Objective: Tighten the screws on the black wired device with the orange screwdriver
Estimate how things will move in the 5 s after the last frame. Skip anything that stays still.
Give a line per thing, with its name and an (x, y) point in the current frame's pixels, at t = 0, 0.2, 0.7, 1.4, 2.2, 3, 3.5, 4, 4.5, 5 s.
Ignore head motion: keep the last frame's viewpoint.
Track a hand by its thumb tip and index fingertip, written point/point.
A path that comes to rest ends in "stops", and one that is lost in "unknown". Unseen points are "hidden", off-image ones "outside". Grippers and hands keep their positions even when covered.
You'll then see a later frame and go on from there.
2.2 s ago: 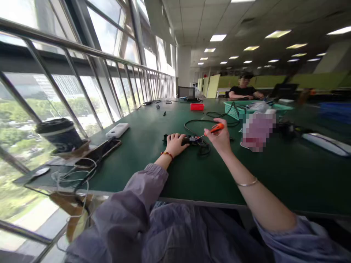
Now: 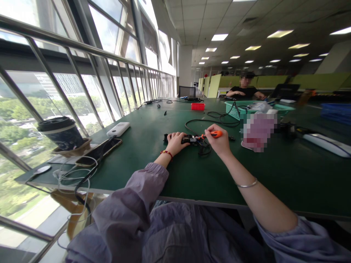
right hand: (206, 131)/(208, 136) (204, 132)/(206, 136) (205, 132)/(208, 136) (204, 132)/(205, 128) (205, 130)/(207, 127) (201, 132)/(204, 127) (204, 129)/(206, 130) (203, 132)/(203, 130) (207, 127)/(207, 127) (205, 130)/(206, 127)

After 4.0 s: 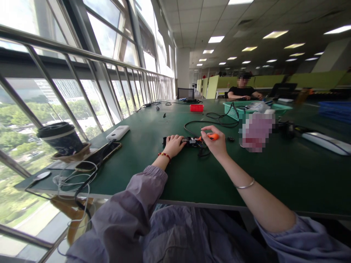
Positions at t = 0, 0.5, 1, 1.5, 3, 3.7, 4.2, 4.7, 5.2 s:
orange screwdriver: (211, 137) (212, 134) (213, 136) (211, 131) (198, 149) (216, 132) (210, 140) stops
black wired device: (183, 142) (182, 141) (182, 141) (180, 141) (124, 135) (181, 135) (190, 140) stops
left hand: (186, 142)/(184, 139) (186, 142)/(185, 140) (185, 142)/(184, 140) (185, 145)/(182, 141) (126, 140)/(123, 133) (182, 137)/(185, 132) (181, 136)/(178, 130) (134, 144)/(137, 138) (144, 142)/(150, 140)
right hand: (202, 134)/(202, 132) (205, 129)/(205, 129) (204, 132)/(204, 129) (204, 133)/(206, 125) (193, 154)/(190, 150) (210, 133)/(211, 129) (207, 145)/(205, 138) stops

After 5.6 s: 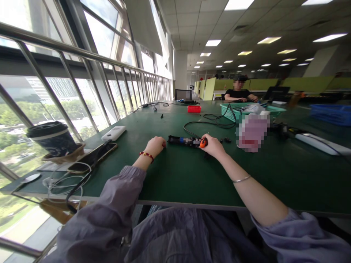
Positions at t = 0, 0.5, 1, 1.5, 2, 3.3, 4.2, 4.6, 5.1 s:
orange screwdriver: (203, 143) (200, 142) (200, 142) (200, 143) (200, 142) (207, 136) (216, 133) (217, 133) hidden
left hand: (160, 147)/(165, 148) (188, 152)/(190, 152) (186, 152)/(190, 150) (188, 139)/(189, 139) (185, 143)/(191, 142) (191, 145)/(193, 145) (181, 144)/(181, 137) stops
right hand: (201, 147)/(201, 141) (197, 146)/(197, 143) (197, 147)/(197, 143) (197, 148)/(197, 143) (197, 147)/(197, 143) (200, 134)/(202, 136) (212, 127)/(211, 135) (212, 127)/(212, 135) unknown

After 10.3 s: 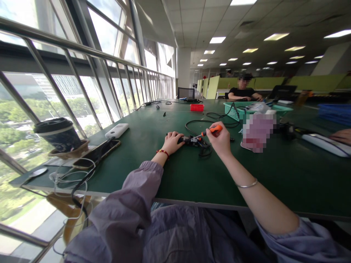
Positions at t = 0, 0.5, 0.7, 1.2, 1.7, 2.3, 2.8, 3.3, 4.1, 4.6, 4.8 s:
orange screwdriver: (213, 130) (215, 130) (214, 130) (214, 130) (214, 134) (212, 130) (213, 130) (213, 134) (214, 136) (200, 145) (200, 144)
black wired device: (184, 140) (184, 140) (184, 140) (183, 140) (183, 140) (184, 139) (184, 140) (184, 140) (184, 140) (165, 137) (146, 137)
left hand: (184, 143)/(184, 136) (184, 143)/(185, 136) (184, 143)/(184, 136) (185, 142)/(184, 136) (184, 142)/(184, 136) (184, 142)/(184, 136) (186, 143)/(186, 134) (186, 142)/(185, 136) (186, 141)/(185, 137) (171, 138)/(166, 139) (152, 136)/(146, 137)
right hand: (207, 130)/(211, 130) (209, 129)/(214, 130) (208, 130)/(212, 130) (208, 130)/(213, 131) (206, 130)/(212, 125) (205, 131)/(210, 124) (205, 132)/(211, 121) (205, 130)/(211, 123) (205, 131)/(210, 124) (192, 147)/(190, 146) (192, 147)/(190, 146)

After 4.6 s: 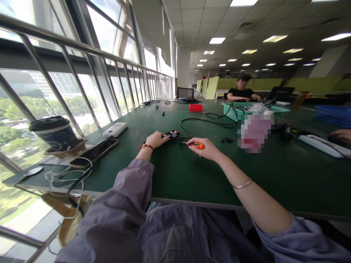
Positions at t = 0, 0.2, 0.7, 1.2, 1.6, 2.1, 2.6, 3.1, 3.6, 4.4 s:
orange screwdriver: (198, 145) (198, 144) (198, 145) (198, 144) (208, 135) (208, 139) (207, 141) (207, 141) (207, 141) (192, 135)
black wired device: (163, 137) (144, 137) (120, 131) (124, 132) (160, 130) (187, 139) (188, 139) (188, 139) (188, 139) (183, 138)
left hand: (169, 138)/(164, 139) (151, 136)/(144, 137) (122, 136)/(118, 130) (123, 135)/(122, 128) (161, 132)/(163, 128) (185, 141)/(186, 133) (136, 138)/(137, 128) (141, 137)/(147, 134) (157, 142)/(161, 144) (190, 153)/(195, 154)
right hand: (190, 147)/(188, 146) (190, 147)/(188, 146) (192, 148)/(190, 147) (192, 147)/(190, 145) (204, 137)/(203, 133) (204, 143)/(203, 136) (204, 145)/(203, 137) (204, 145)/(203, 138) (203, 145)/(203, 138) (190, 138)/(185, 128)

